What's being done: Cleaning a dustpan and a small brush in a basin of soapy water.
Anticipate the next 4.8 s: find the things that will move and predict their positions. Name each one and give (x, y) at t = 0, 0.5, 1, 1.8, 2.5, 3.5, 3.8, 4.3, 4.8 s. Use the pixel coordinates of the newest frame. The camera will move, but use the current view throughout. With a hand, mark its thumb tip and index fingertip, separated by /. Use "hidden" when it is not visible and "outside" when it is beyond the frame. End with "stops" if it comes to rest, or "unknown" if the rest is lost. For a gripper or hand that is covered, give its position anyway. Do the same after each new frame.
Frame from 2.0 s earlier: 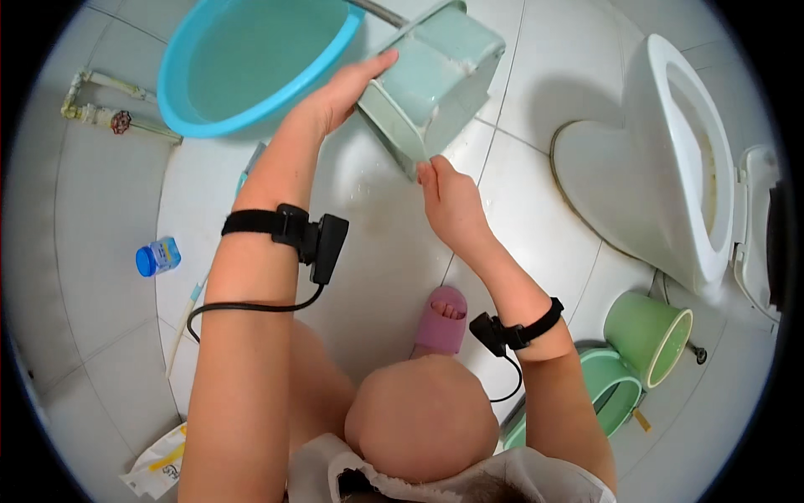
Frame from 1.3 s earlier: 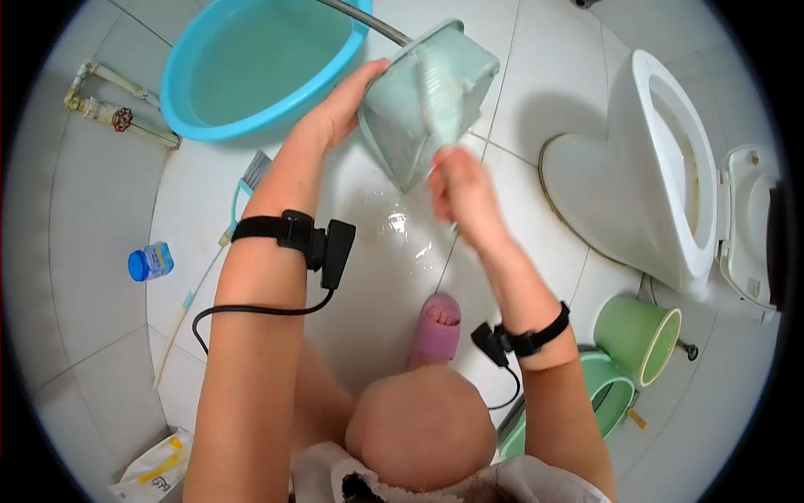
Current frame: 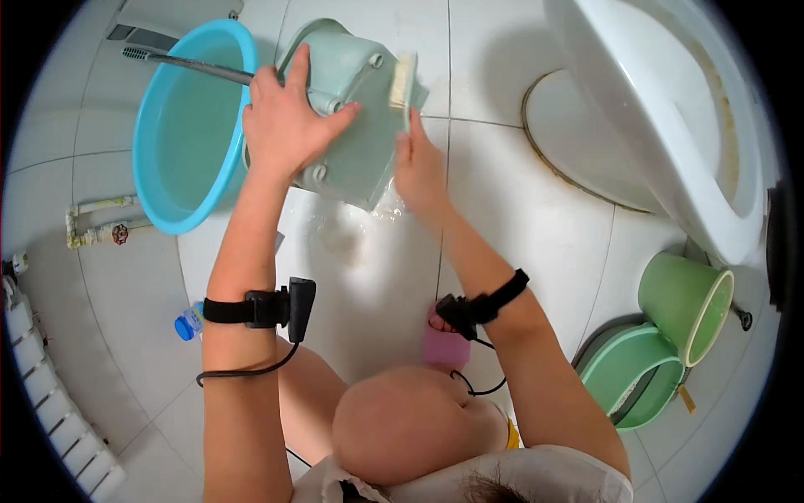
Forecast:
pale green long-handled dustpan: (352, 126) (359, 120) (366, 123) (356, 122) (360, 129) (369, 118) (364, 108) (340, 166) (326, 190)
pale green scrub brush: (407, 98) (381, 194) (413, 123) (395, 165) (418, 135) (388, 194) (408, 149) (425, 113) (379, 183)
left hand: (350, 105)/(302, 47) (349, 105)/(313, 36) (356, 104)/(318, 34) (350, 106)/(316, 34) (350, 104)/(307, 40) (363, 95)/(332, 31) (370, 137)/(346, 56) (326, 211)/(366, 177) (249, 179)/(236, 183)
right hand: (406, 135)/(415, 110) (380, 215)/(394, 178) (390, 165)/(417, 130) (399, 191)/(420, 153) (403, 166)/(424, 131) (381, 221)/(399, 185) (399, 181)/(396, 149) (430, 170)/(429, 115) (413, 227)/(388, 181)

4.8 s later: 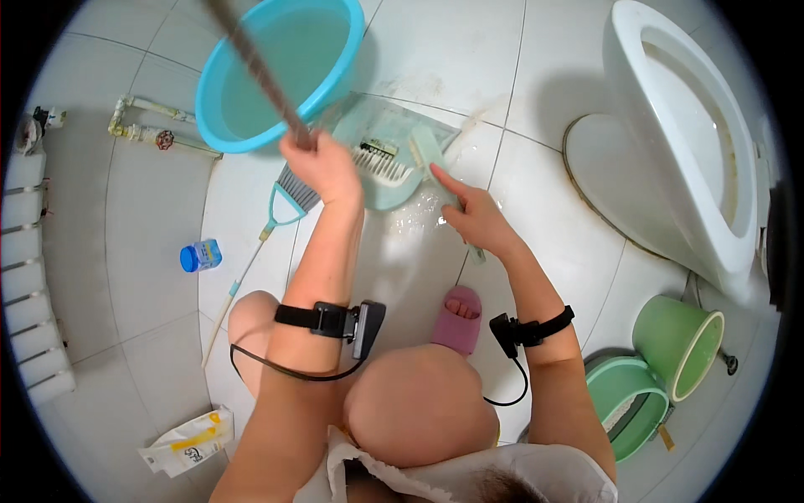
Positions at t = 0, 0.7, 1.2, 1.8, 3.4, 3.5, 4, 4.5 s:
pale green long-handled dustpan: (387, 151) (372, 168) (387, 175) (382, 177) (381, 177) (382, 176) (380, 175) (376, 180)
pale green scrub brush: (431, 161) (417, 226) (460, 144) (431, 231) (440, 144) (445, 141) (399, 129) (375, 156)
left hand: (323, 119)/(308, 120) (329, 153)/(301, 154) (349, 194)/(307, 172) (353, 193)/(307, 173) (355, 198)/(311, 177) (358, 198)/(313, 177) (356, 198)/(314, 173) (353, 194)/(312, 174)
right hand: (451, 206)/(438, 162) (440, 245)/(429, 220) (453, 176)/(464, 147) (441, 263)/(437, 227) (461, 159)/(438, 143) (478, 152)/(454, 136) (441, 138)/(408, 131) (384, 168)/(372, 150)

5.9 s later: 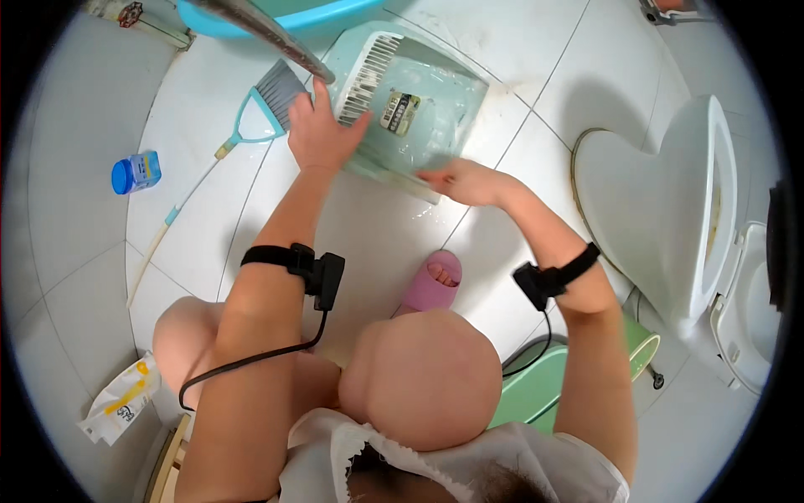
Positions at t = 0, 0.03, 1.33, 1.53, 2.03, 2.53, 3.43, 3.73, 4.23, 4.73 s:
pale green scrub brush: (415, 176) (418, 175) (410, 166) (422, 72) (451, 77) (391, 46) (409, 53) (392, 107) (358, 135) (379, 118)
left hand: (367, 110)/(321, 73) (365, 110)/(319, 74) (350, 120)/(309, 79) (353, 119)/(315, 75) (351, 121)/(314, 77) (360, 121)/(318, 80) (373, 131)/(326, 84) (369, 152)/(313, 125) (387, 162)/(353, 130) (347, 122)/(313, 96)
right hand: (431, 178)/(415, 166) (431, 178)/(415, 168) (444, 173)/(422, 153) (460, 98)/(433, 77) (461, 98)/(463, 81) (416, 80)/(409, 59) (424, 81)/(415, 55) (405, 139)/(394, 109) (385, 152)/(363, 132) (408, 143)/(392, 117)

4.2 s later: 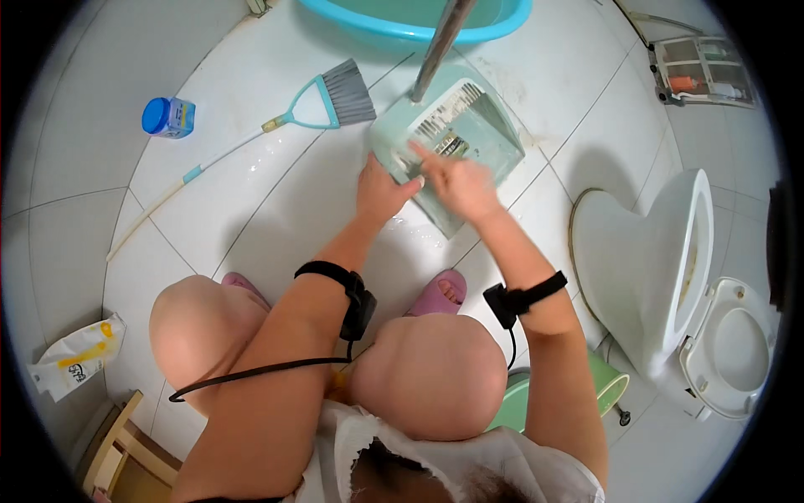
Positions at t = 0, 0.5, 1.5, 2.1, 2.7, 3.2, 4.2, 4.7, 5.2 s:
pale green long-handled dustpan: (447, 141) (451, 135) (462, 135) (462, 135) (466, 136) (462, 139) (484, 158) outside outside
pale green scrub brush: (407, 146) (425, 137) (452, 111) (419, 156) (491, 119) (520, 186) (543, 207) (582, 248) (582, 248)
left hand: (418, 178)/(394, 142) (396, 133)/(372, 100) (410, 119)/(398, 87) (400, 120)/(396, 86) (407, 112)/(402, 82) (405, 115)/(397, 84) (383, 66)/(392, 62) (343, 30)/(345, 27) outside
right hand: (427, 167)/(412, 145) (446, 165)/(439, 139) (466, 139)/(466, 113) (441, 178)/(437, 151) (490, 155)/(496, 130) (516, 205)/(534, 188) (477, 40)/(485, 50) unknown

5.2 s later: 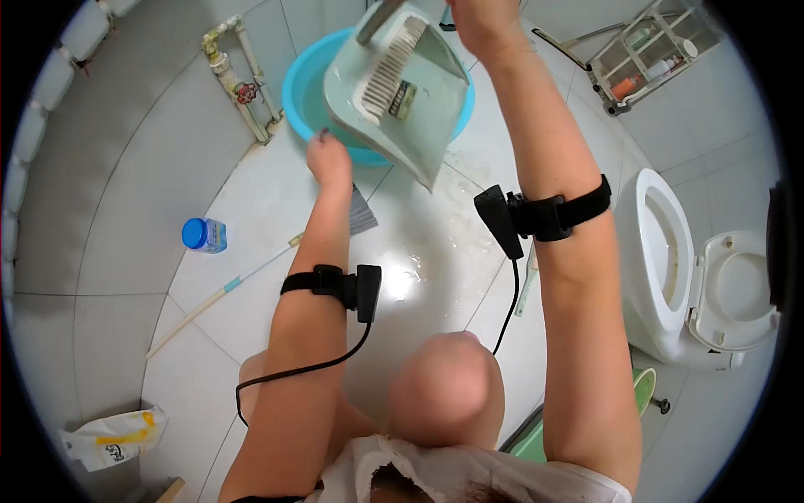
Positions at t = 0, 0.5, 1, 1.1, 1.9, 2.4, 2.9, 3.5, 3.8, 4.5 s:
pale green long-handled dustpan: (398, 97) (383, 75) (375, 83) (375, 88) (363, 88) (377, 103) (363, 110) (365, 102) (371, 98) (359, 86)
pale green scrub brush: (526, 279) (526, 279) (526, 279) (526, 279) (525, 137) (402, 38) (384, 89) (368, 92) (383, 92) (353, 70)
left hand: (323, 128)/(326, 128) (358, 73)/(301, 44) (348, 59)/(308, 31) (356, 74)/(328, 48) (405, 120)/(404, 99) (390, 151)/(403, 133) (354, 131)/(353, 132) (356, 103)/(363, 104) (312, 93)/(306, 92) (279, 36)/(299, 39)
right hand: outside outside (472, 118)/(465, 110) (492, 196)/(496, 185) (555, 205)/(559, 196) (468, 100)/(469, 99) (408, 137)/(397, 111) (398, 125)/(392, 125) (399, 133)/(394, 121) (374, 119)/(375, 105)

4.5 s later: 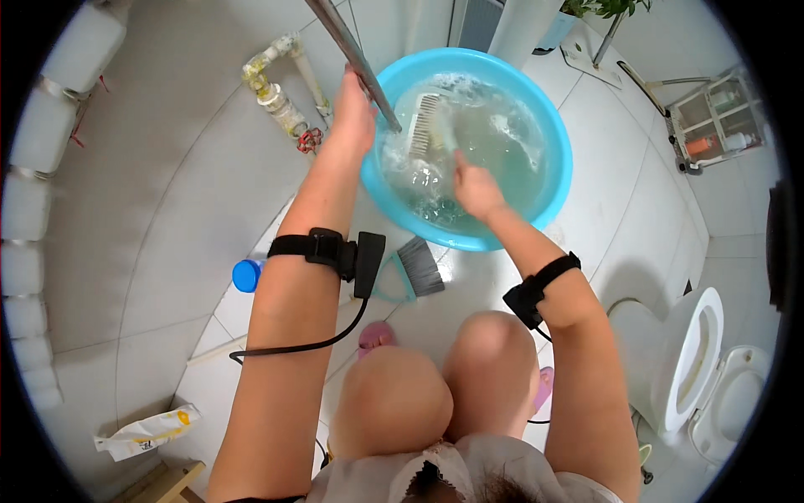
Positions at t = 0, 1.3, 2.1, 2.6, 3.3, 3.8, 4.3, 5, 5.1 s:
pale green long-handled dustpan: (446, 141) (440, 145) (437, 151) (449, 157) (447, 152) (446, 151) (454, 149) (442, 150) (442, 150)
pale green scrub brush: (447, 136) (396, 127) (451, 157) (452, 159) (473, 161) (430, 190) (495, 155) (462, 112) (466, 112)
left hand: (350, 63)/(375, 65) (353, 54)/(375, 53) (409, 128)/(401, 135) (423, 134)/(397, 129) (409, 143)/(400, 142) (403, 145)/(403, 138) (423, 145)/(407, 137) (419, 140)/(396, 139) (421, 140)/(398, 139)
right hand: (456, 174)/(457, 154) (422, 161)/(417, 131) (472, 183)/(465, 161) (469, 200)/(461, 176) (487, 189)/(480, 174) (466, 223)/(445, 199) (504, 174)/(498, 159) (465, 136)/(461, 122) (473, 137)/(469, 124)

